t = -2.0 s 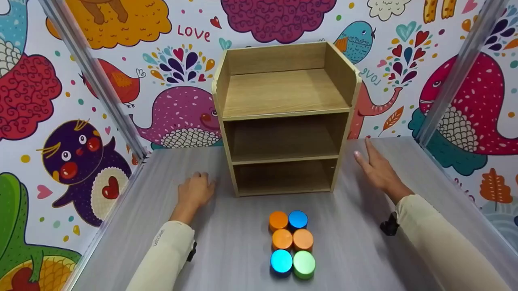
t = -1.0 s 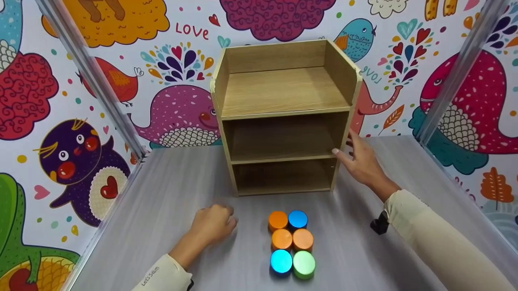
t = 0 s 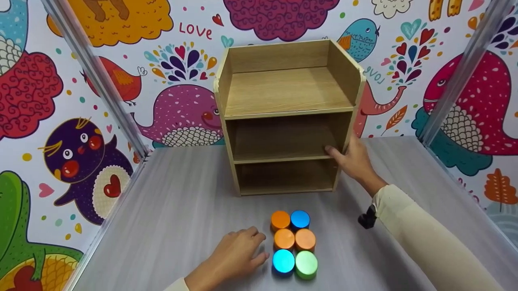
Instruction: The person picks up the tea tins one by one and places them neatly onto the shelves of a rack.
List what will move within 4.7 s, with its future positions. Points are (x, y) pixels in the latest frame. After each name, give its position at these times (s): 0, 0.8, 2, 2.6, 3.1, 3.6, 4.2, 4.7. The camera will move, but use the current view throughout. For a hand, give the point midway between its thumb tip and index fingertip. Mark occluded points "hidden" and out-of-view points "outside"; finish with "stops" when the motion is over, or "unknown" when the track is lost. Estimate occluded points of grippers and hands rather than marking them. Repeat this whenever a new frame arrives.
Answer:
blue round tea tin: (283, 262) (283, 262) (283, 262) (283, 262) (285, 262) (284, 262) (282, 258) (281, 248)
left hand: (267, 251) (279, 262) (283, 268) (285, 268) (286, 269) (284, 268) (282, 263) (283, 252)

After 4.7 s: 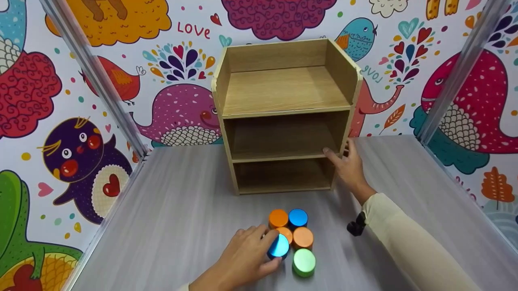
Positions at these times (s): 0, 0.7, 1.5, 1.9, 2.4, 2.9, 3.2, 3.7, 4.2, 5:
blue round tea tin: (278, 247) (282, 223) (285, 196) (279, 177) (270, 155) (260, 142) (257, 135) (256, 122) (254, 110) (249, 103)
left hand: (281, 250) (286, 229) (288, 201) (282, 181) (273, 159) (263, 144) (259, 136) (260, 122) (257, 110) (252, 101)

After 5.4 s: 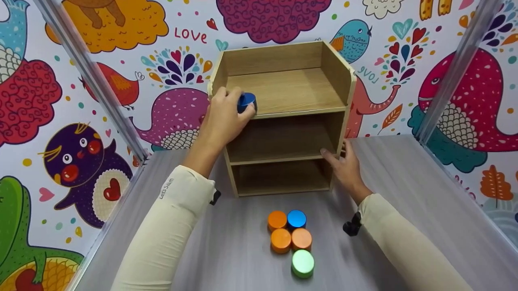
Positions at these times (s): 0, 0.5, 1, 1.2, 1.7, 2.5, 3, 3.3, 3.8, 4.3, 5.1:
left hand: (249, 102) (248, 101) (249, 101) (249, 101) (248, 101) (245, 111) (262, 132) (270, 152) (275, 177) (278, 201) (284, 233)

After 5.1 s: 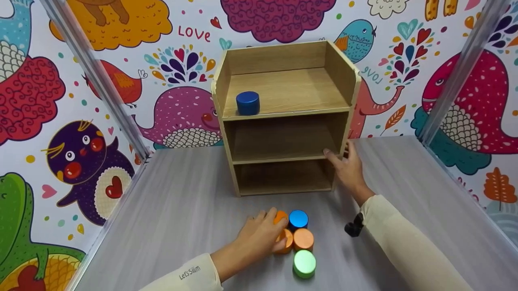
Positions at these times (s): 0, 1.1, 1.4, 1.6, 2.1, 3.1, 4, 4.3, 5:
orange round tea tin: (283, 241) (283, 241) (283, 241) (283, 241) (283, 241) (283, 240) (283, 238) (284, 235) (284, 223)
left hand: (286, 233) (289, 243) (288, 241) (288, 242) (288, 243) (288, 246) (288, 242) (288, 238) (287, 228)

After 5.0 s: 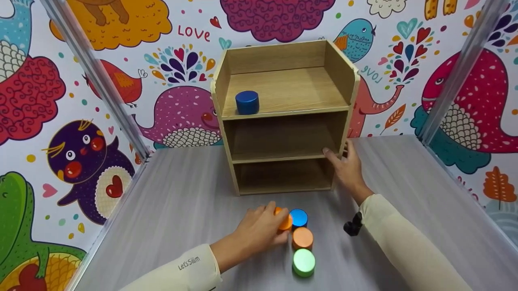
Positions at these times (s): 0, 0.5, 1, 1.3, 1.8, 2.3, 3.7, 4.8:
orange round tea tin: (283, 221) (284, 212) (286, 200) (287, 192) (287, 174) (289, 159) (291, 109) (290, 99)
left hand: (286, 227) (287, 218) (290, 205) (291, 196) (291, 177) (292, 161) (296, 113) (295, 102)

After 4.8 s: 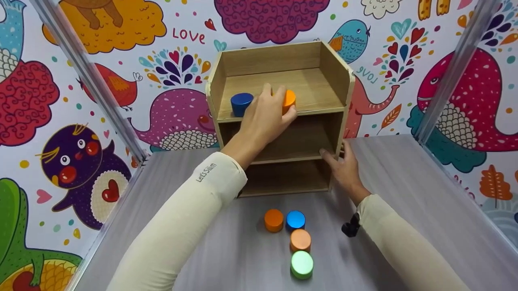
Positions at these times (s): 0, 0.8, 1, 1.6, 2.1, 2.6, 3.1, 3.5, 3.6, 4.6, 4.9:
left hand: (290, 103) (288, 102) (288, 102) (290, 99) (288, 108) (292, 129) (294, 154) (292, 172) (292, 175) (282, 207) (280, 213)

